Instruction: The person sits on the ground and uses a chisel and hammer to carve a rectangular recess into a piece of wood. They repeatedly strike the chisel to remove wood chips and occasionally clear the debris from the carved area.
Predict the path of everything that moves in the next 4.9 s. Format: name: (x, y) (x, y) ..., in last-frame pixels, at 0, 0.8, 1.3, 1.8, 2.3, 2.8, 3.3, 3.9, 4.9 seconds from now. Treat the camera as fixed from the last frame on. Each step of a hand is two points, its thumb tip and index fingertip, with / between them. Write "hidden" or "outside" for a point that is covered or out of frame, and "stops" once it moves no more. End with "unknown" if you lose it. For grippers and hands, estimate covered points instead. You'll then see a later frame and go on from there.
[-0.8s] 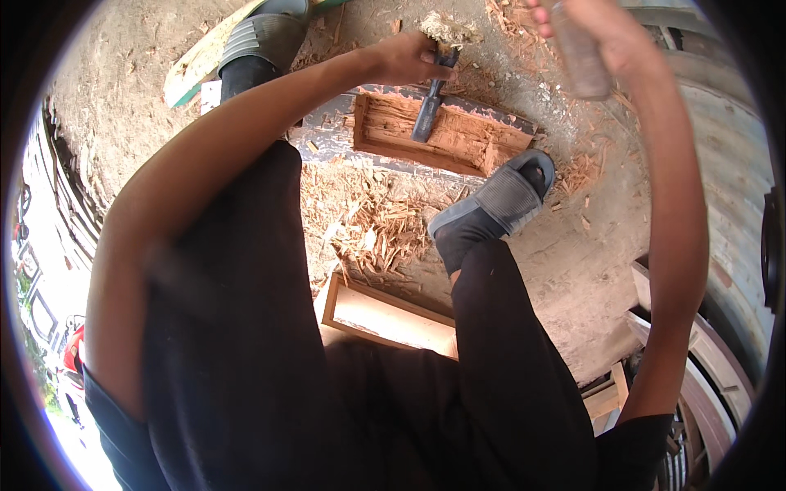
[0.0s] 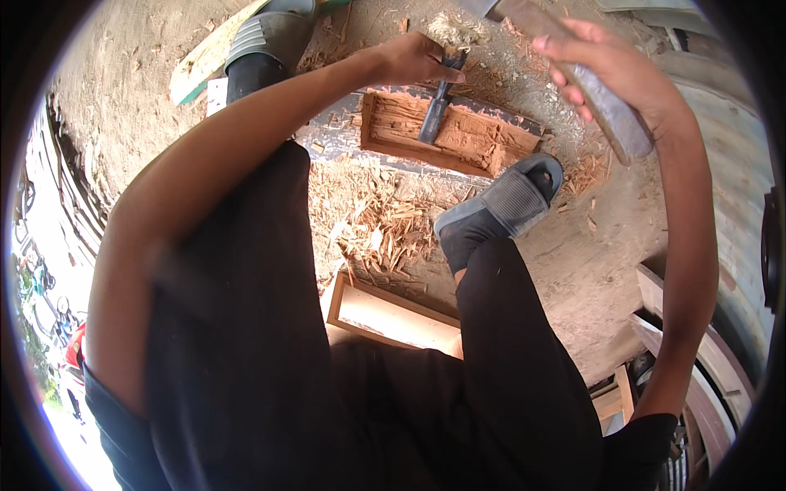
metal chisel with frayed wooden handle: (446, 79) (449, 80) (444, 81) (432, 98) (413, 72) (410, 76) (412, 79) (430, 70) (421, 76)
axe-like hammer with wooden handle: (559, 44) (656, 55) (527, 64) (557, 73) (573, 82) (565, 84) (561, 83) (613, 12) (536, 26)
left hand: (461, 82)/(442, 76) (465, 83)/(438, 81) (458, 84)/(432, 80) (447, 127)/(452, 90) (435, 61)/(436, 48) (430, 60)/(429, 42) (434, 55)/(428, 41) (458, 64)/(436, 68) (443, 70)/(422, 77)
right hand: (541, 41)/(531, 33) outside (515, 77)/(521, 75) (550, 75)/(550, 84) (569, 82)/(564, 90) (560, 83)/(556, 91) (556, 81)/(553, 90) outside (525, 21)/(530, 35)

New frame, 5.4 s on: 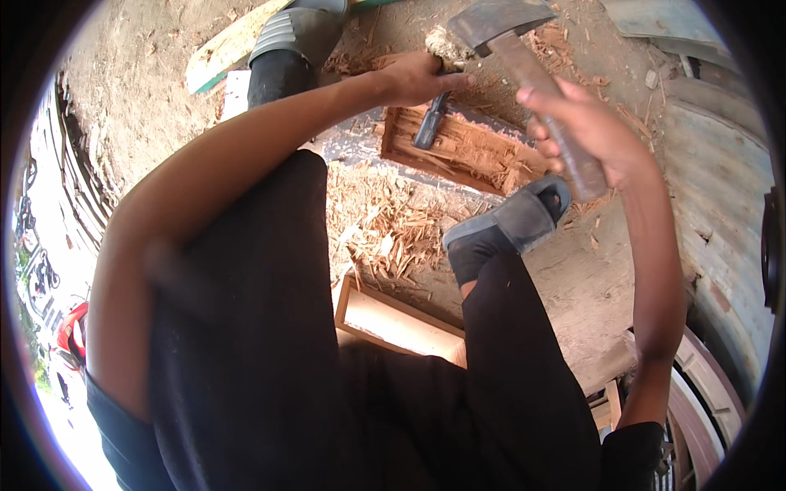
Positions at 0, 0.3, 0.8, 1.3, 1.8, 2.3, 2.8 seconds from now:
metal chisel with frayed wooden handle: (442, 91) (457, 90) (453, 82) (447, 91) (437, 81) (442, 84) (428, 74)
axe-like hammer with wooden handle: (531, 74) (539, 77) (554, 82) (560, 145) (555, 146) (551, 146) (551, 139)
left hand: (481, 86)/(447, 89) (481, 96)/(439, 91) (471, 96)/(444, 93) (463, 114)/(453, 105) (453, 108)/(455, 92) (455, 91)/(476, 71) (444, 72)/(456, 60)

